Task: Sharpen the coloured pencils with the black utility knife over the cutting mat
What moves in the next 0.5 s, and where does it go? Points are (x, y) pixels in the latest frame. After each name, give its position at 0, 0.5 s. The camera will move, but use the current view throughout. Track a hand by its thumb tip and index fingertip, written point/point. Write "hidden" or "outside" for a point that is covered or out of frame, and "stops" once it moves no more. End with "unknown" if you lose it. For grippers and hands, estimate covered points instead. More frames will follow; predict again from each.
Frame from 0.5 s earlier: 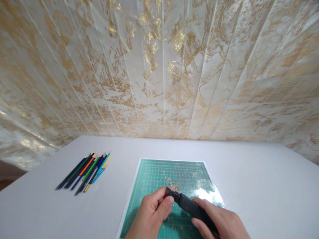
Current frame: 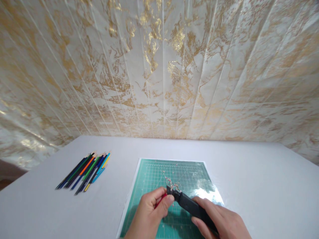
left hand: (175, 193)/(169, 207) (174, 193)/(178, 195)

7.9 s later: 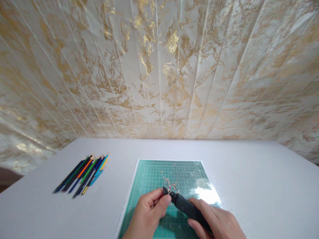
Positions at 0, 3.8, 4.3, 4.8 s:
red-pink coloured pencil: (162, 197) (161, 185) (162, 187) (164, 192)
left hand: (170, 194)/(168, 206) (165, 183)/(168, 186) (166, 185)/(171, 188) (170, 194)/(175, 187)

